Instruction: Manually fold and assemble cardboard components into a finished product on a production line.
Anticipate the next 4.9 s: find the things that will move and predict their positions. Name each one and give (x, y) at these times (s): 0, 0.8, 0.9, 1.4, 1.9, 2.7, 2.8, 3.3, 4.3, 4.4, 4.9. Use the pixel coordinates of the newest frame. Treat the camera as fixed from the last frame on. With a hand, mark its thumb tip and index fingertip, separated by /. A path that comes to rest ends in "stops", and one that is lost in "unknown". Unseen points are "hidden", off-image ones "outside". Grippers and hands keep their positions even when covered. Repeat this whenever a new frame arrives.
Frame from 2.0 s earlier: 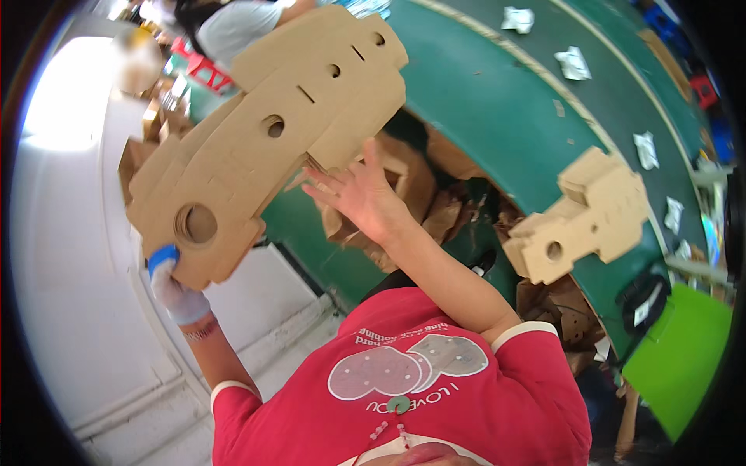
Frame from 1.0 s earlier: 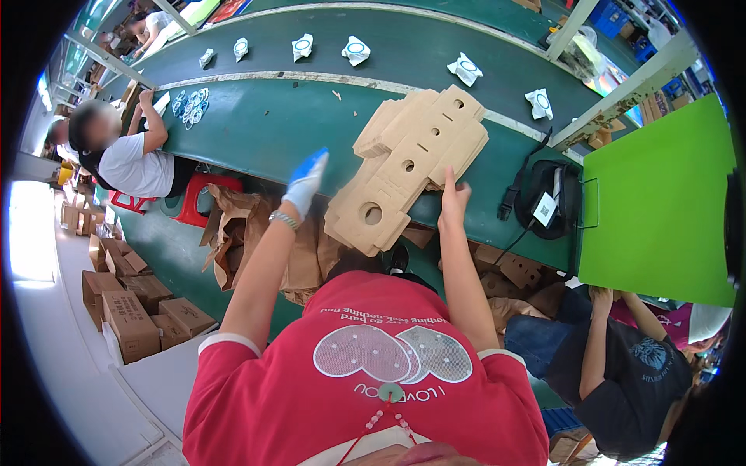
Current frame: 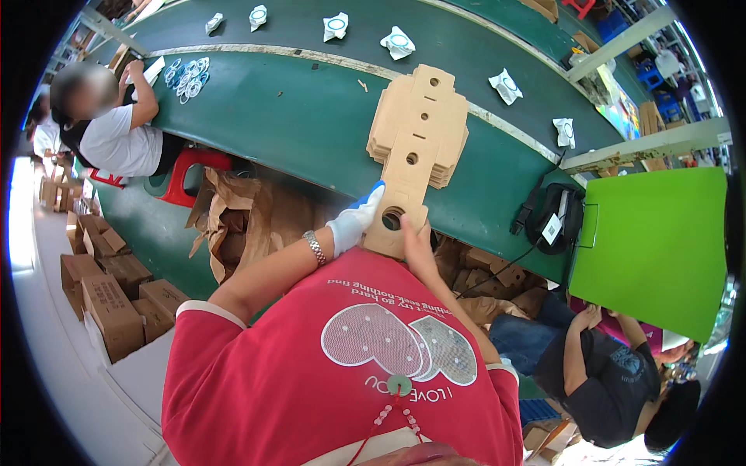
die-cut cardboard folding box: (414, 151) (433, 134) (438, 132) (396, 152) (375, 186) (385, 190) (387, 194) (386, 210) (384, 218) (386, 223) (374, 183)
left hand: (385, 190)/(380, 190) (409, 185)/(410, 190) (407, 175)/(412, 176) (399, 130)/(412, 137) (353, 145)/(356, 116) (381, 162)/(378, 92) (376, 174)/(380, 97) (384, 150)/(385, 124) (396, 176)/(392, 169) (397, 176)/(393, 168) (370, 67)/(393, 66)
right hand: (407, 215)/(417, 209) (418, 186)/(409, 203) (426, 182)/(418, 205) (505, 152)/(443, 130) (409, 170)/(418, 145) (420, 171)/(454, 130) (424, 175)/(444, 139) (438, 163)/(439, 160) (412, 179)/(422, 162) (411, 181)/(422, 161) (460, 167)/(457, 149)

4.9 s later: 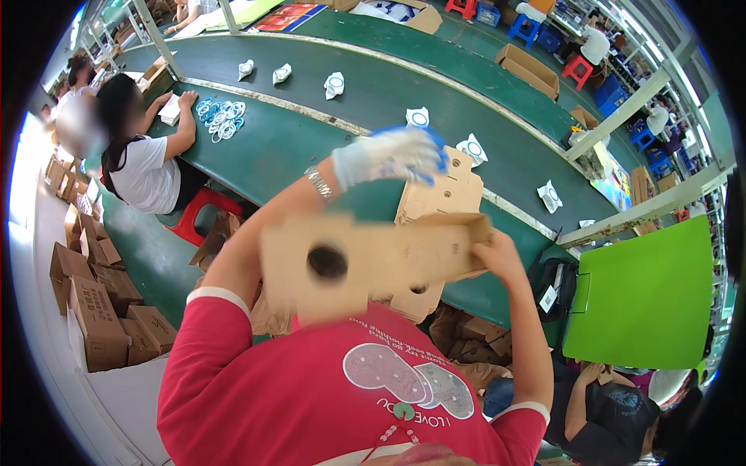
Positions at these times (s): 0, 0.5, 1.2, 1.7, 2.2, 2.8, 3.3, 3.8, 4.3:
die-cut cardboard folding box: (402, 256) (424, 201) (429, 242) (428, 269) (411, 296) (435, 236) (438, 231) (421, 254) (419, 247)
left hand: (421, 157)/(436, 157) (403, 210)/(415, 202) (398, 253)/(401, 242) (396, 245)/(414, 231) (411, 279)/(405, 267) (418, 282)/(419, 211) (439, 262)/(429, 208) (406, 265)/(431, 223) (410, 255)/(420, 238)
right hand: (478, 248)/(476, 232) (462, 240)/(462, 226) (431, 257)/(434, 252) (463, 263)/(427, 263) (412, 283)/(413, 273) (438, 247)/(449, 249) (439, 250)/(451, 252) (417, 254)/(427, 248) (426, 261)/(437, 251)

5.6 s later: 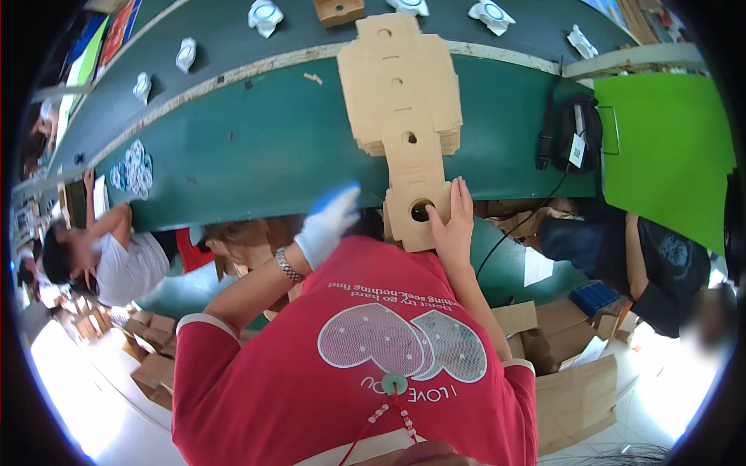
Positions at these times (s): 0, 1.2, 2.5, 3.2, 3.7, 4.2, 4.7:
die-cut cardboard folding box: (408, 130) (331, 173) (409, 254) (415, 250) (434, 252) (429, 102) (404, 160)
left hand: (351, 201)/(354, 184) (269, 145)/(289, 120) (383, 196)/(366, 167) (400, 228)/(401, 197) (414, 205)/(410, 191) (341, 164)/(337, 111) (387, 166)/(397, 134)
right hand: (433, 207)/(457, 180) (401, 206)/(375, 220) (445, 192)/(427, 184) (420, 225)/(423, 206) (415, 216)/(417, 183) (463, 152)/(453, 128) (436, 237)/(470, 161)

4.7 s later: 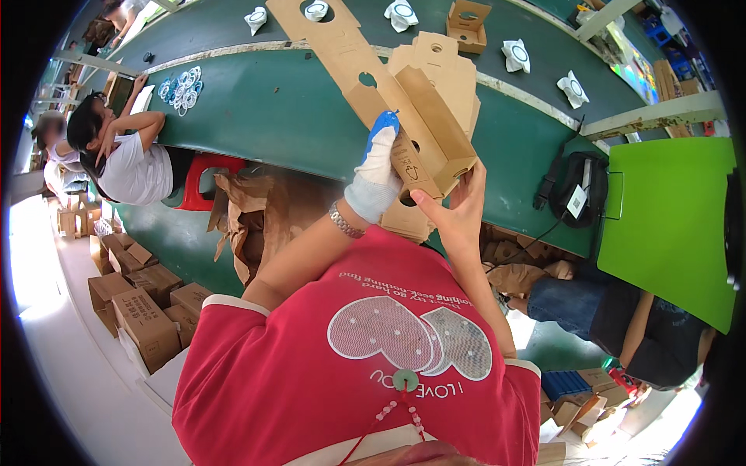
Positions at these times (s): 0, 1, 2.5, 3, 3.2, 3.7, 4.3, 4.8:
die-cut cardboard folding box: (402, 122) (439, 250) (408, 265) (411, 170) (437, 157) (413, 154) (401, 170) (402, 167)
left hand: (387, 119)/(405, 107) (412, 215)/(403, 172) (409, 193)/(409, 177) (421, 201)/(392, 135) (452, 171)/(430, 107) (438, 177)/(409, 121) (402, 162)/(409, 141) (413, 156)/(410, 144)
right hand: (410, 194)/(460, 146) (459, 218)/(448, 199) (424, 205)/(425, 200) (429, 153)/(441, 142) (434, 154)/(444, 143) (433, 150)/(444, 150) (426, 153)/(425, 150) (427, 161)/(439, 150)

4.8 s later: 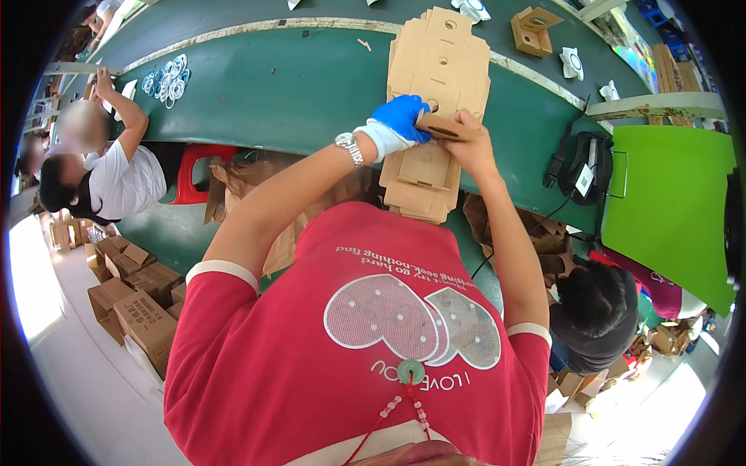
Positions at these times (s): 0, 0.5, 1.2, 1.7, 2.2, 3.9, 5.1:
die-cut cardboard folding box: (431, 151) (443, 93) (538, 11) stops
die-cut cardboard folding box: hidden hidden (419, 97) (423, 99) (450, 96) (420, 165) (412, 229)
left hand: (427, 135)/(423, 122) (394, 135)/(392, 110) outside (404, 190)/(410, 167) (417, 159)/(409, 145) (377, 125)/(381, 86) (412, 170)/(418, 145)
right hand: (441, 140)/(454, 129) (431, 128)/(446, 118) (454, 159)/(463, 155) (416, 176)/(442, 153) (457, 168)/(473, 153) (442, 148)/(457, 101) (427, 181)/(420, 159)

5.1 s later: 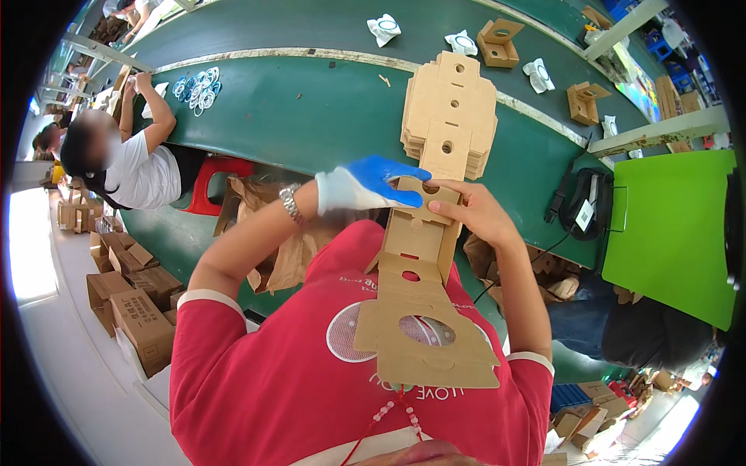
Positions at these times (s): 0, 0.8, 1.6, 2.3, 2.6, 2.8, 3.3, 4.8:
die-cut cardboard folding box: (417, 250) (392, 154) (403, 122) (409, 151) (432, 186) (426, 210) (433, 195) (429, 166)
left hand: (420, 195)/(426, 175) (421, 206)/(430, 162) (424, 174)/(421, 134) (395, 170)/(424, 155) (402, 187)/(407, 175) (411, 211)/(407, 179) (407, 183)/(393, 164) (422, 210)/(417, 141)
right hand: (433, 206)/(428, 188) (456, 161)/(465, 172) (443, 179)/(461, 150) (494, 181)/(484, 147) (463, 182)/(448, 166) (454, 204)/(435, 197) (454, 183)/(465, 172) (449, 166)/(459, 165)

